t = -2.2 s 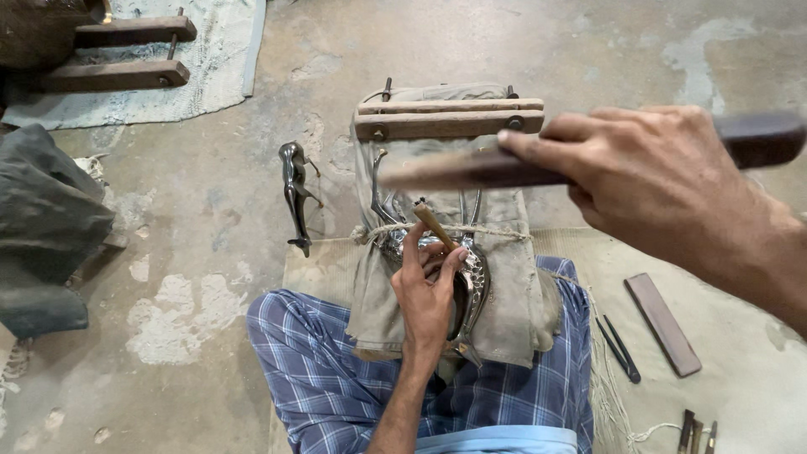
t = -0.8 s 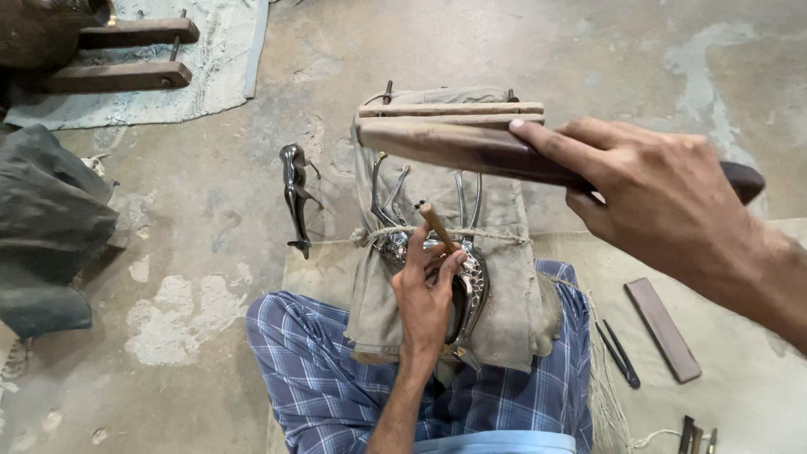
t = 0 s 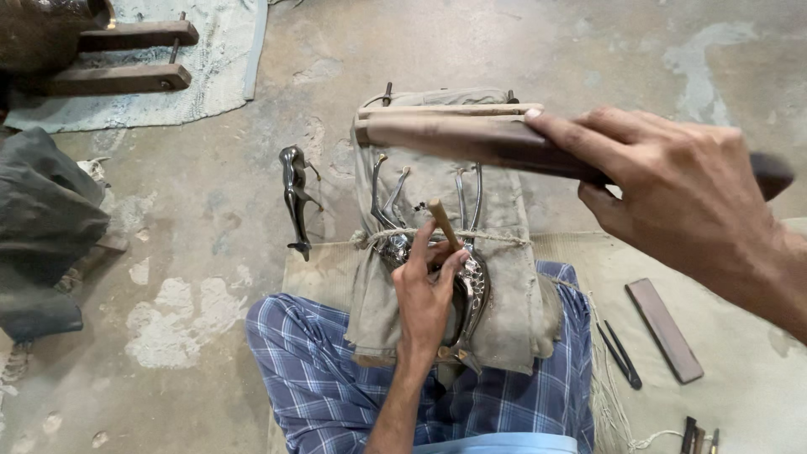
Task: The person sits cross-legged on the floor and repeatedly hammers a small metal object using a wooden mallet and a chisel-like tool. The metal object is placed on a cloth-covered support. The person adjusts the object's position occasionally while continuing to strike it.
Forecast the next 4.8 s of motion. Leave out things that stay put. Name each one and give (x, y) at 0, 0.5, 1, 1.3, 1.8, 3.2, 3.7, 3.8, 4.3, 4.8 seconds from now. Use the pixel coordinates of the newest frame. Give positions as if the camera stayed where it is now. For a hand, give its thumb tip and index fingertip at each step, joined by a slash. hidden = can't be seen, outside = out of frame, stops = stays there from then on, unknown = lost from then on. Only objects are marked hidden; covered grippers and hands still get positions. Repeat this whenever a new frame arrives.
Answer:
long tapered wooden mallet: (567, 151) (594, 178) (592, 178) (591, 169) (585, 168) (589, 166) (601, 186) (612, 199) (584, 175) (584, 166)
right hand: (593, 181)/(547, 135) (605, 198)/(557, 158) (597, 194)/(548, 155) (602, 183)/(551, 150) (605, 191)/(559, 147) (597, 179)/(544, 149) (611, 196)/(562, 167) (616, 203)/(559, 178) (615, 203)/(561, 152) (609, 199)/(565, 153)

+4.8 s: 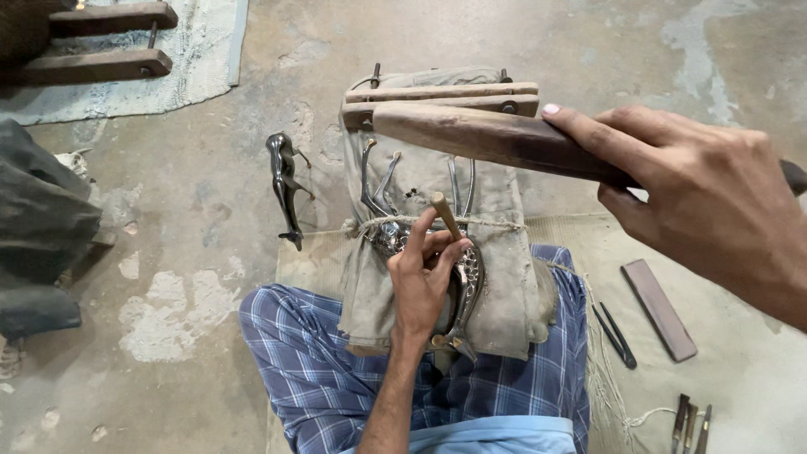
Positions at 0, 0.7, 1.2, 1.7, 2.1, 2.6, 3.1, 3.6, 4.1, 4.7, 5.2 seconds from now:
long tapered wooden mallet: (580, 151) (576, 145) (578, 146) (585, 169) (596, 173) (632, 322) (635, 285) (643, 301) (618, 279) stops
small brass-colored chisel: (449, 219) (452, 217) (453, 216) (447, 223) (437, 222) (502, 243) (514, 251) (517, 269) (515, 245) stops
left hand: (463, 243)/(439, 205) (461, 243)/(443, 203) (460, 242)/(446, 204) (459, 243)/(437, 206) (453, 236)/(432, 204) (483, 269)/(509, 229) (488, 269)/(515, 237) (488, 279)/(522, 253) (489, 269)/(520, 232) stops
right hand: (607, 185)/(560, 137) (612, 191)/(569, 135) (619, 191)/(576, 134) (608, 192)/(554, 138) (633, 197)/(584, 143) (565, 332)/(578, 320) (598, 316)/(618, 305) (613, 318)/(635, 304) (615, 319)/(643, 272) (633, 318)/(649, 258) (624, 315)/(643, 258)

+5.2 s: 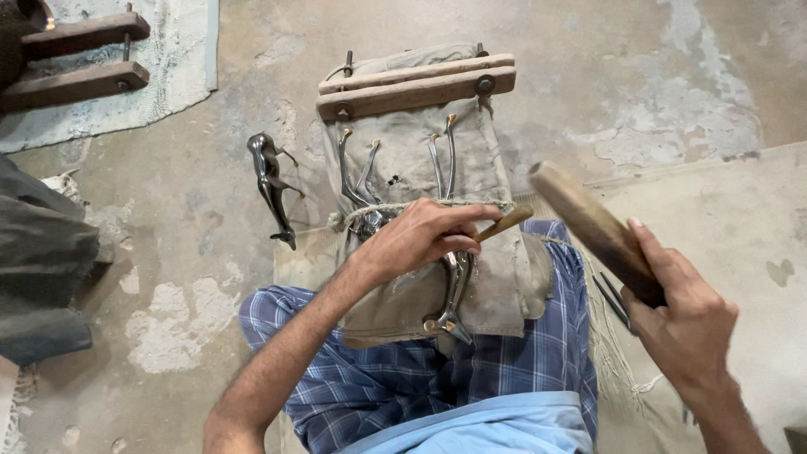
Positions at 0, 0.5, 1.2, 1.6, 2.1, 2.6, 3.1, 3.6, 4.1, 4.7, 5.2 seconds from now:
long tapered wooden mallet: (615, 247) (633, 247) (650, 263) (612, 275) (598, 300) (603, 336) (603, 302) (625, 299) (607, 304) (648, 309) (614, 318)
small brass-colored chisel: (502, 224) (503, 229) (503, 231) (504, 238) (514, 259) (513, 278) (515, 249) (515, 249) (515, 249) (517, 253) (515, 256)
left hand: (478, 252)/(504, 211) (479, 251)/(506, 210) (476, 252)/(503, 217) (479, 258)/(504, 226) (482, 270)/(514, 246) (480, 279)/(514, 262) (486, 267)/(518, 239) stops
right hand: (620, 285)/(633, 224) (622, 288)/(646, 227) (616, 296)/(644, 236) (600, 319)/(636, 264) (577, 328)/(602, 305) (584, 342)/(605, 326) (593, 336)/(625, 294) (613, 332)/(646, 284) (602, 343)/(633, 293) (599, 340)/(628, 305) (598, 345)/(615, 318)

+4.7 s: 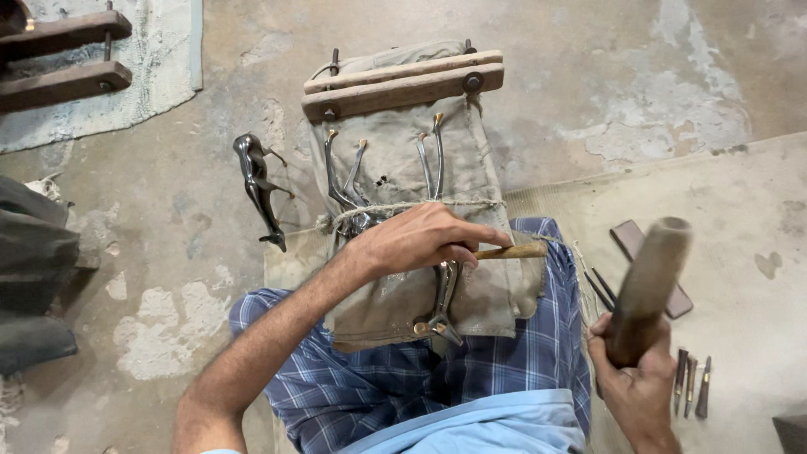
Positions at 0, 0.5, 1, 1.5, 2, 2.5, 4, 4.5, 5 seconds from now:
long tapered wooden mallet: (641, 305) (606, 315) (588, 310) (594, 275) (615, 262) (603, 266) (625, 253) (633, 256) (623, 268)
small brass-colored chisel: (508, 252) (507, 256) (501, 253) (498, 227) (501, 231) (499, 221) (502, 225) stops
left hand: (477, 265)/(510, 237) (475, 267)/(507, 242) (472, 266)/(503, 241) (472, 249)/(498, 217) (474, 252)/(497, 224) (477, 252)/(495, 211) (478, 249)/(500, 212) stops
right hand: (593, 337)/(620, 302) (592, 342)/(608, 315) (591, 352)/(606, 304) (593, 315)/(611, 262) (603, 301)/(626, 257) (602, 302)/(622, 244) (604, 297)/(635, 239) (598, 302)/(623, 244) (600, 309)/(627, 255)

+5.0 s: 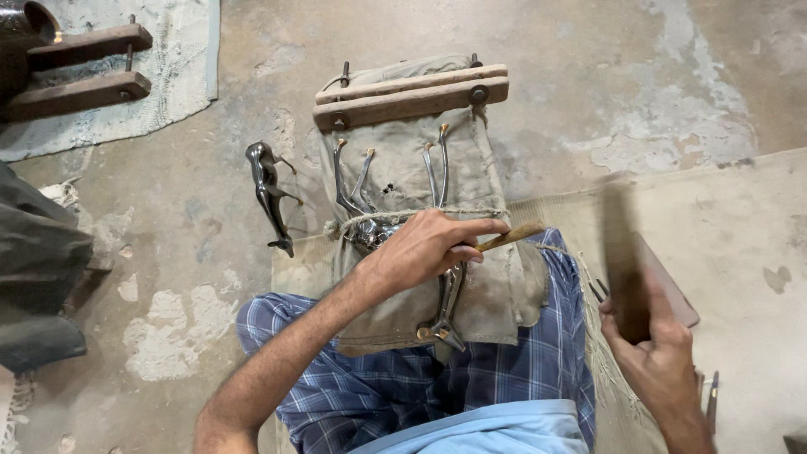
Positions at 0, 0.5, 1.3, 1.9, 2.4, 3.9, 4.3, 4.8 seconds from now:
long tapered wooden mallet: (627, 277) (604, 293) (620, 289) (645, 309) (616, 265) (602, 251) (595, 261) (600, 266)
small brass-colored chisel: (507, 237) (506, 240) (511, 244) (484, 204) (489, 221) (492, 223) (492, 227) (495, 229)
left hand: (480, 261)/(506, 224) (481, 260)/(506, 227) (484, 260)/(510, 234) (472, 237)/(486, 200) (470, 248)/(488, 212) (472, 250)/(492, 212) stops
right hand: (603, 319)/(630, 264) (593, 332)/(620, 274) (605, 327)/(628, 276) (595, 341)/(624, 303) (578, 311)/(590, 302) (612, 291)/(625, 232) (611, 295)/(635, 240) (608, 306)/(626, 250)

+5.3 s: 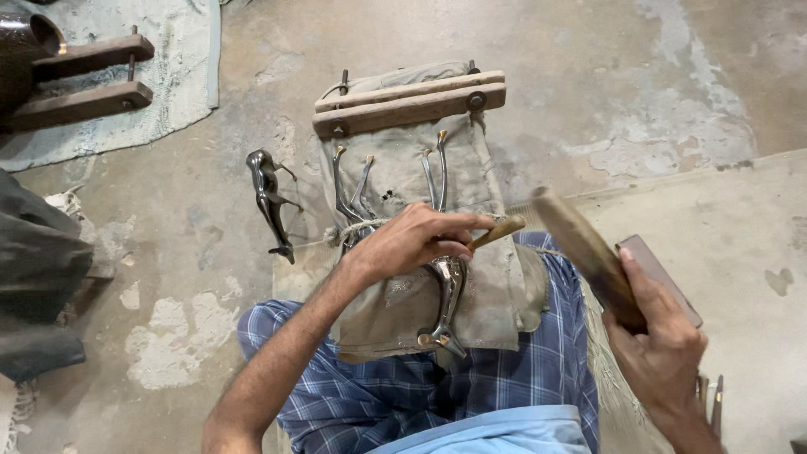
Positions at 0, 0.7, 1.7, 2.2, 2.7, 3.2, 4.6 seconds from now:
long tapered wooden mallet: (603, 272) (590, 271) (596, 281) (600, 255) (615, 237) (620, 228) (614, 246)
small brass-colored chisel: (496, 233) (497, 227) (498, 226) (488, 211) (488, 212) (490, 213) (494, 219)
left hand: (467, 255)/(495, 221) (475, 253)/(498, 212) (478, 251)/(498, 212) (472, 245)/(482, 207) (475, 245)/(483, 206) (473, 246)/(484, 207) (476, 250)/(492, 205)
right hand: (601, 308)/(626, 255) (596, 318)/(612, 256) (604, 319)/(610, 255) (608, 291)/(611, 235) (626, 275)/(626, 211) (623, 271)/(631, 207) (621, 282)/(632, 224)

